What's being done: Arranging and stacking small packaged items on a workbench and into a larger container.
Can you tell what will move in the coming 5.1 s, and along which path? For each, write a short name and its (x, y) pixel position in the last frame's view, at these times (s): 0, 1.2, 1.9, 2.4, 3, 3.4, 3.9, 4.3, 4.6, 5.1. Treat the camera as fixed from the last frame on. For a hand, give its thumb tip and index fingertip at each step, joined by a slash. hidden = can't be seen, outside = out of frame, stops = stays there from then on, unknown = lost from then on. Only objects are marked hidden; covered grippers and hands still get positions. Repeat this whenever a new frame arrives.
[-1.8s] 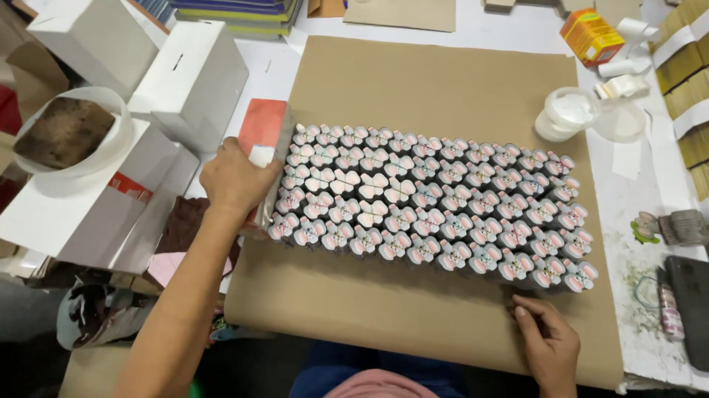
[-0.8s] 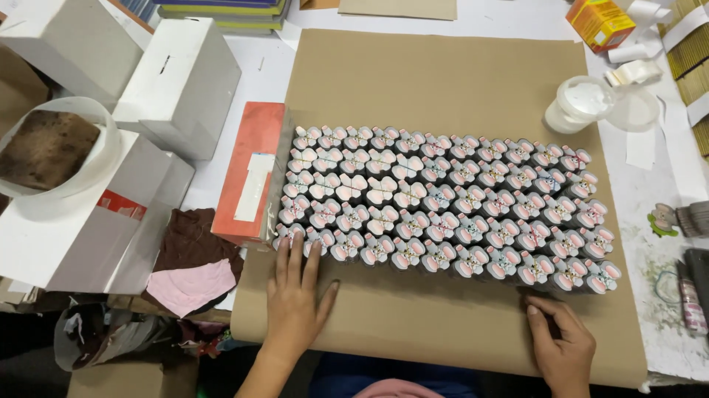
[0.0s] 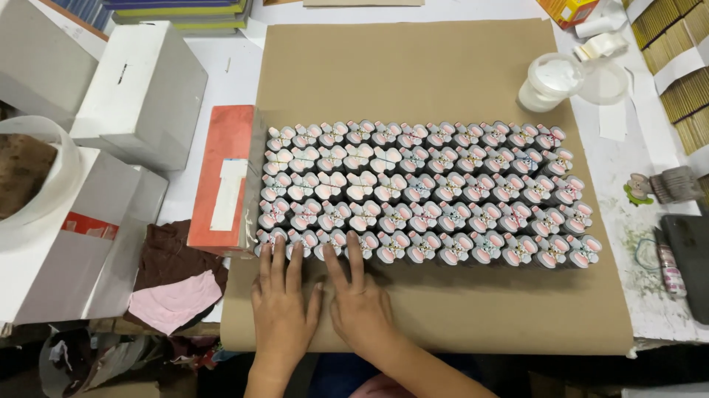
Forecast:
left hand: (319, 286)/(295, 245) (452, 267)/(426, 246) (523, 257)/(496, 230) (527, 258)/(549, 246) (286, 284)/(267, 263) (317, 274)/(299, 250) (344, 285)/(325, 250) (343, 285)/(326, 250) (343, 286)/(326, 250) (363, 287)/(342, 247)
right hand: (331, 300)/(328, 246) (339, 293)/(328, 245) (304, 344)/(297, 304) unknown

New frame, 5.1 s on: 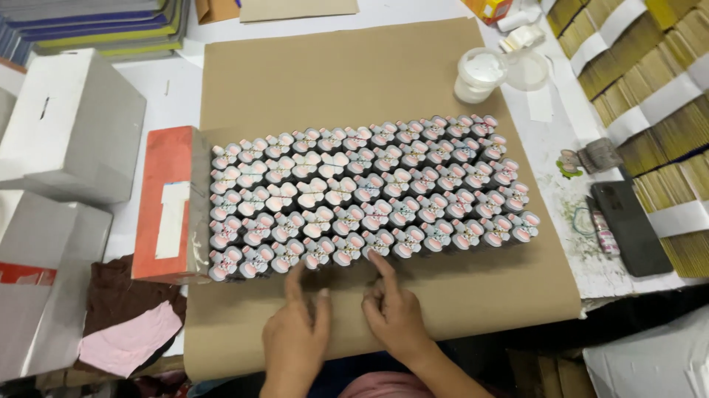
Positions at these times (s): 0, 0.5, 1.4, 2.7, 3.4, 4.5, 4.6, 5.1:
red box with white label: (171, 205) (171, 205) (171, 205) (172, 206) (179, 215) (183, 214) (183, 214) (184, 203)
left hand: (324, 295)/(299, 259) (401, 274)/(401, 260) (393, 278)/(398, 254) (155, 213)/(182, 197) (163, 241)/(184, 226) (168, 243)/(184, 227) (170, 242)/(186, 226) (179, 220)/(195, 208)
right hand: (369, 299)/(376, 253) (415, 299)/(419, 277) (508, 268)/(526, 235) (462, 269)/(480, 220) (252, 360)/(221, 341) (255, 366)/(222, 346) (255, 366)/(223, 347) (256, 361)/(224, 340)

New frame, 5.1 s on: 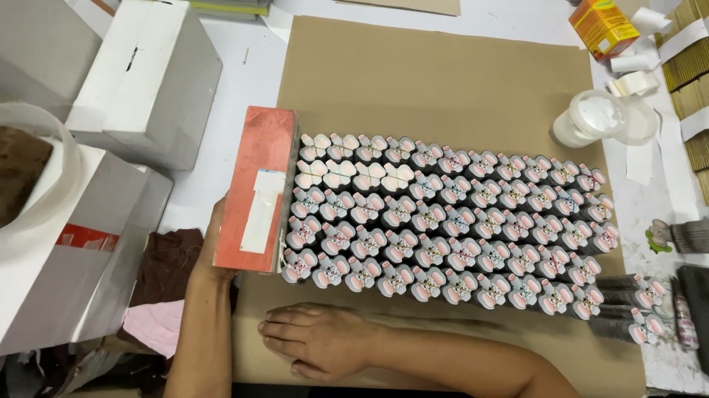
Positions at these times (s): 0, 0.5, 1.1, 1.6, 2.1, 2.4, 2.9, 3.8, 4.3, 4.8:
bundle of pink bunny cutouts: (634, 327) (634, 327) (634, 327) (634, 327) (634, 327) (634, 327) (652, 337) (299, 263) (300, 258) (252, 260)
bundle of pink bunny cutouts: (637, 292) (637, 292) (637, 292) (637, 292) (637, 292) (637, 292) (637, 292) (637, 292) (637, 292) (658, 296)
left hand: (239, 201)/(255, 190) (209, 200)/(222, 189) (424, 320)/(425, 305) (503, 380)/(507, 363) (550, 381)/(558, 351) (564, 387)/(571, 339) outside/(463, 366) (287, 297)/(272, 285) (295, 291)/(278, 283) (285, 288)/(269, 287)
right hand: (297, 369)/(268, 340) (303, 376)/(278, 358) (405, 150)/(417, 140) (466, 153)/(464, 140) (529, 139)/(528, 139) (562, 150)/(559, 139) (602, 350)/(657, 326) (295, 294)/(306, 229) (314, 281)/(308, 234) (604, 297)/(644, 271)

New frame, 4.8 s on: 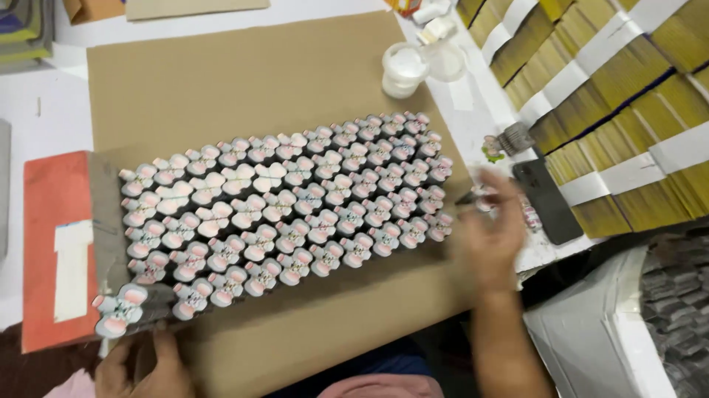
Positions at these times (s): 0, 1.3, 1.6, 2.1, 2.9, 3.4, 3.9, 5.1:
bundle of pink bunny cutouts: (128, 310) (153, 300) (157, 303) (135, 328) (151, 310) (161, 299) stops
bundle of pink bunny cutouts: (483, 200) (132, 268) (137, 264) (141, 269) stops
bundle of pink bunny cutouts: (440, 169) (440, 169) (440, 169) (440, 169) (460, 180) (464, 152) (150, 219) (149, 228)
bundle of pink bunny cutouts: (429, 145) (429, 145) (429, 145) (429, 145) (429, 145) (429, 145) (429, 145) (443, 149)
left hand: (179, 323)/(161, 329) (170, 326)/(144, 309) (188, 314)/(133, 294) (148, 317)/(91, 280) (171, 289)/(136, 252) (191, 311)/(130, 271) (185, 306)/(133, 267) (192, 283)/(133, 236)
right hand: (453, 217)/(470, 183) (186, 263)/(134, 242) (213, 251)/(140, 229) (422, 192)/(419, 161) (465, 202)/(460, 176) (457, 179)/(463, 158) (176, 230)/(159, 202) (424, 149)/(418, 113)

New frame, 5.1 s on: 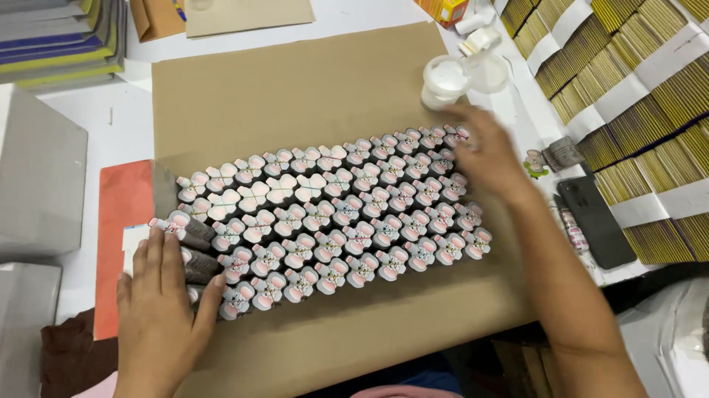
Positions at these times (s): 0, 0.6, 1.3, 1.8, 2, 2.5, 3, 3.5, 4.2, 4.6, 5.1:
red box with white label: (128, 227) (128, 227) (128, 227) (128, 227) (128, 227) (128, 227) (128, 227) (128, 227) (128, 227) (147, 241) (153, 236)
bundle of pink bunny cutouts: (470, 153) (512, 153) (176, 191) (184, 189) (192, 186) (180, 196) stops
bundle of pink bunny cutouts: (456, 135) (456, 135) (456, 135) (456, 135) (456, 135) (466, 133) (483, 131) (295, 117) (181, 163) (173, 160) (175, 168)
left hand: (222, 282)/(168, 236) (221, 273)/(166, 231) (228, 274)/(168, 232) (214, 236)/(167, 197) (219, 240)/(180, 202) (215, 247)/(172, 206) (214, 248)/(168, 208) (217, 243)/(170, 204) (211, 240)/(168, 204) (130, 207)/(130, 191) (109, 209)/(133, 190)
right hand: (449, 152)/(444, 115) (513, 170)/(525, 155) (210, 195)/(189, 177) (210, 199)/(187, 190) (227, 189)/(197, 163) (478, 147)/(462, 112) (486, 147)/(490, 128) (315, 136)/(307, 106) (222, 168)/(181, 143) (183, 134)/(172, 124) (188, 148)/(189, 112)

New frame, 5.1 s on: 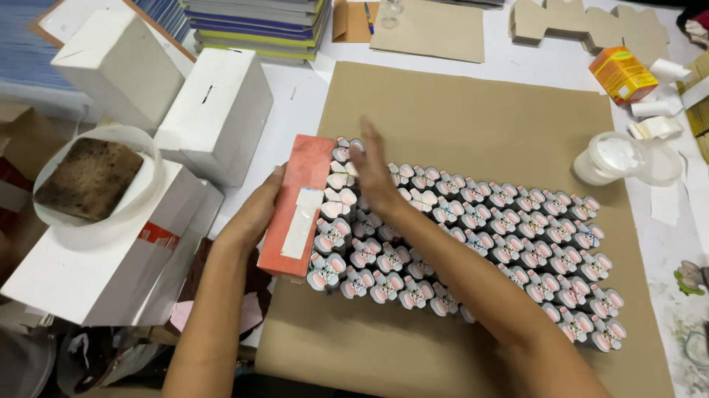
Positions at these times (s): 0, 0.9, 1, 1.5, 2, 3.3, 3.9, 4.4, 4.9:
red box with white label: (298, 206) (282, 211) (282, 211) (282, 211) (282, 211) (282, 211) (282, 211) hidden hidden
left hand: (282, 173)/(296, 164) (353, 352)/(345, 319) (359, 349)/(347, 312) (387, 351)/(371, 305) (431, 353)/(419, 314) outside/(558, 342) (648, 338)/(629, 278) (599, 328)/(581, 267) (607, 332)/(591, 271)
right hand: (358, 147)/(364, 119) outside outside outside outside/(655, 397) outside outside/(651, 394) outside outside

